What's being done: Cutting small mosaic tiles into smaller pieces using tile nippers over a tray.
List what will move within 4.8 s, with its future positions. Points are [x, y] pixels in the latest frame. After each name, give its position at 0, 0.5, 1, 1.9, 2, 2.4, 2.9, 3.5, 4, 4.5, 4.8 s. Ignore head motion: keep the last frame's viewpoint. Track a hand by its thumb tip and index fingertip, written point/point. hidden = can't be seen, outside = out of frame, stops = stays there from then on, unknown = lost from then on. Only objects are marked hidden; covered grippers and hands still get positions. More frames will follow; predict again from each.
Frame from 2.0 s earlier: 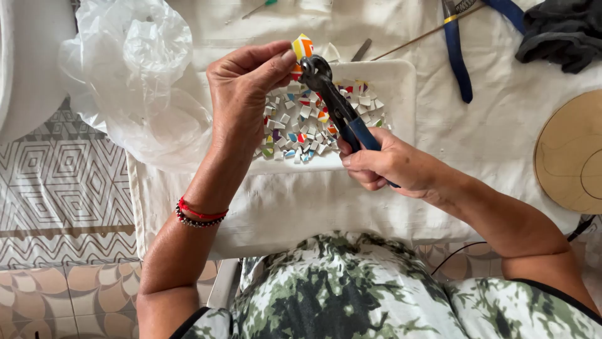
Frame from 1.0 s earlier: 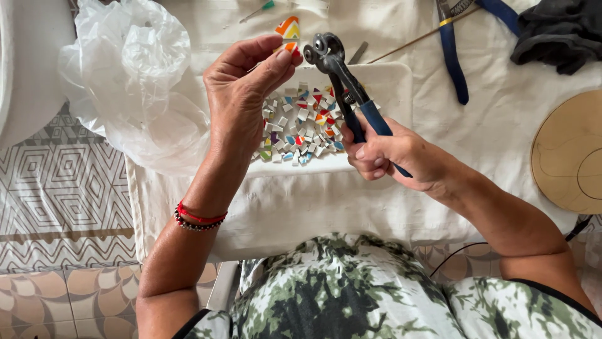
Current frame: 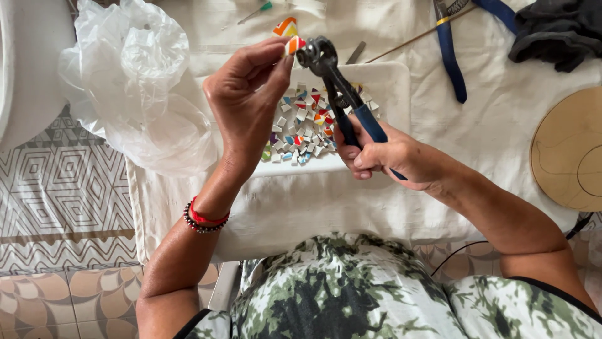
blue-handled wheeled tile nippers: [344, 98] [342, 102] [339, 103] [341, 105] [343, 106] [343, 110] [340, 111] [346, 130] [371, 103] [343, 101] [343, 101]
small orange, white and yellow striped tile piece: [294, 45] [299, 56] [299, 54] [298, 59] [299, 59] [301, 61] [300, 63] [302, 62] [300, 58] stops
left hand: [290, 56]/[285, 49] [294, 61]/[297, 57] [293, 62]/[298, 55] [310, 76]/[287, 26] [313, 78]/[296, 40] [306, 75]/[299, 63] [306, 73]/[299, 64] [306, 71]/[308, 64] [301, 65]/[301, 36] [293, 61]/[296, 50] [296, 64]/[298, 50]
right hand: [359, 164]/[347, 150] [361, 168]/[341, 150] [356, 165]/[341, 149] [355, 169]/[344, 156] [359, 170]/[345, 156] [346, 168]/[341, 161] [342, 169]/[348, 159] [356, 195]/[349, 180] [376, 180]/[363, 163] [358, 168]/[341, 149] [356, 167]/[341, 149]

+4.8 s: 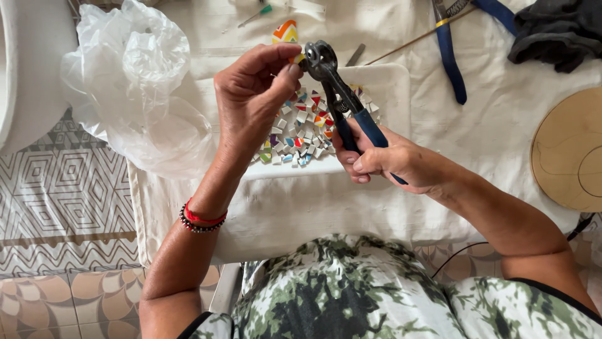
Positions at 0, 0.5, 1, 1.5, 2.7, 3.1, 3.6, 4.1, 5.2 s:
blue-handled wheeled tile nippers: [342, 103] [341, 105] [341, 104] [343, 110] [344, 115] [346, 131] [370, 126] [395, 101] [369, 96]
small orange, white and yellow striped tile piece: [298, 57] [300, 61] [299, 59] [300, 64] [300, 70] [305, 82] [306, 96] hidden hidden
left hand: [296, 66]/[298, 53] [300, 67]/[305, 56] [302, 71]/[298, 38] [307, 76]/[301, 55] [305, 80]/[300, 59] [309, 93]/[310, 74] [308, 101]/[315, 94] [292, 97]/[299, 102] [310, 79]/[310, 70]
right hand: [356, 168]/[341, 150] [357, 171]/[339, 153] [354, 165]/[337, 150] [356, 173]/[348, 161] [354, 176]/[350, 161] [372, 198]/[350, 179] [394, 197]/[369, 183] [416, 175]/[388, 159] [383, 164]/[362, 144]

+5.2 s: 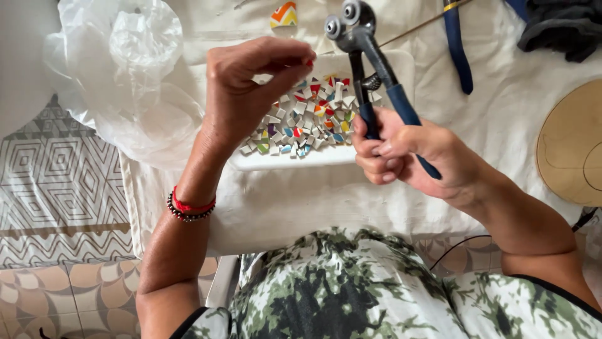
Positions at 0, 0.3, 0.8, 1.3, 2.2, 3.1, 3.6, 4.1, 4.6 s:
blue-handled wheeled tile nippers: [373, 82] [355, 90] [347, 96] [347, 97] [343, 101] [340, 101] [339, 104] stops
small red tile piece: [309, 63] [298, 44] [299, 45] [302, 48] [311, 55] [309, 55] [311, 57] stops
left hand: [311, 63]/[311, 53] [299, 47]/outside [301, 49]/outside [303, 53]/[300, 47] [309, 59]/[308, 59] [307, 57]/[305, 63] [307, 59]/[308, 65] [309, 60]/[310, 66] [312, 63]/[312, 67]
right hand: [387, 155]/[365, 134] [376, 165]/[350, 144] [364, 171]/[351, 151] [365, 168]/[347, 149] [361, 174]/[338, 144] [354, 167]/[340, 146] [349, 164]/[337, 150] [343, 163]/[344, 154] [341, 168]/[345, 153]

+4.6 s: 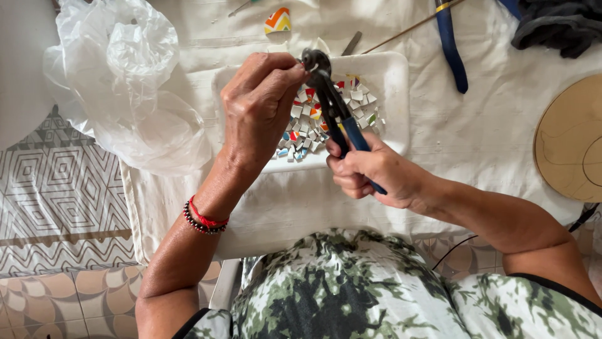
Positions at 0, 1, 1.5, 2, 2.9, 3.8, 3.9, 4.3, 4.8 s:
blue-handled wheeled tile nippers: [334, 112] [335, 107] [333, 107] [331, 108] [332, 109] [339, 102] [343, 98] [364, 81] [376, 71]
left hand: [304, 69]/[304, 73] [296, 64]/[299, 65] [295, 62]/[298, 61] [295, 63]/[297, 64] [295, 65]/[299, 68] [300, 67]/[283, 49] [294, 63]/[290, 52] [236, 56]/[246, 61] [266, 128]/[268, 119]
right hand: [337, 171]/[341, 156] [345, 172]/[333, 157] [346, 176]/[328, 153] [345, 172]/[329, 149] [345, 169]/[336, 153] [350, 165]/[341, 147] [351, 166]/[340, 146] [369, 156]/[354, 131] [372, 147]/[358, 120]

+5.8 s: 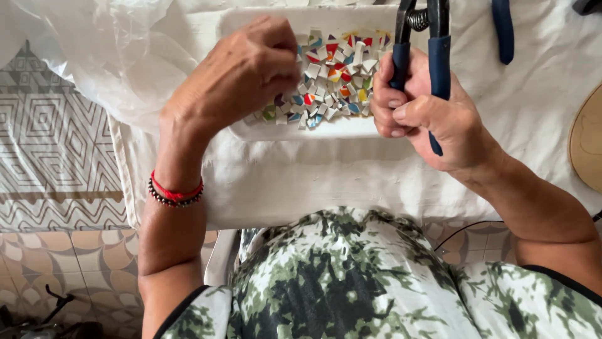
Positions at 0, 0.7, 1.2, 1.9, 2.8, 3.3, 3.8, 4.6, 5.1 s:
blue-handled wheeled tile nippers: [418, 21] [400, 30] [382, 49] [371, 62] [430, 10] [430, 12] [423, 16] [419, 20] [379, 51]
small light blue and white tile piece: hidden [302, 32] [306, 8] [287, 4] hidden hidden hidden hidden hidden
small purple, white and red tile piece: hidden hidden hidden hidden hidden hidden hidden [302, 44] outside
left hand: [298, 70]/[288, 83] [314, 37]/[294, 29] [299, 8]/[305, 19] [288, 2]/outside [278, 24]/[293, 0] [255, 14]/[292, 4] [298, 64]/[283, 67] [313, 53]/[296, 21] [292, 4]/outside
right hand: [405, 115]/[390, 87] [395, 121]/[376, 94] [386, 133]/[366, 109] [377, 156]/[361, 117] [425, 112]/[399, 79] [426, 112]/[399, 82] [419, 116]/[394, 83] [416, 117]/[393, 89] [383, 145]/[369, 113]

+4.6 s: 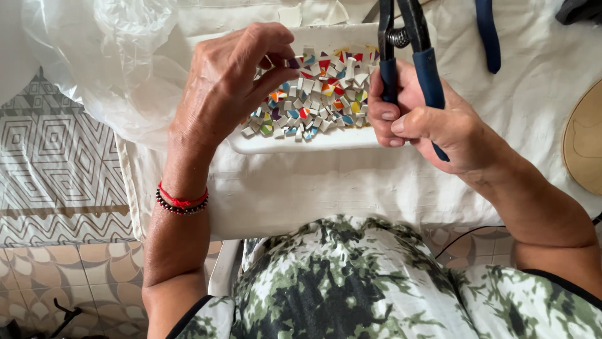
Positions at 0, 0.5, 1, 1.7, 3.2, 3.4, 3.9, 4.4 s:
blue-handled wheeled tile nippers: [400, 39] [365, 67] [346, 87] [345, 89] [344, 95] [344, 95] [363, 81] [438, 27]
small purple, white and red tile piece: [293, 63] [284, 23] [288, 29] [292, 36] [292, 40] [293, 42] [283, 27] hidden
left hand: [304, 71]/[286, 43] [281, 29]/[276, 21] [288, 39]/outside [294, 46]/outside [301, 59]/[294, 31] [302, 59]/[294, 29] [289, 39]/[294, 22] [307, 75]/[325, 84]
right hand: [402, 129]/[380, 102] [373, 155]/[359, 126] [367, 160]/[340, 130] [361, 158]/[348, 141] [361, 164]/[350, 146] [350, 161]/[353, 149] [397, 162]/[379, 147] [458, 127]/[421, 110]

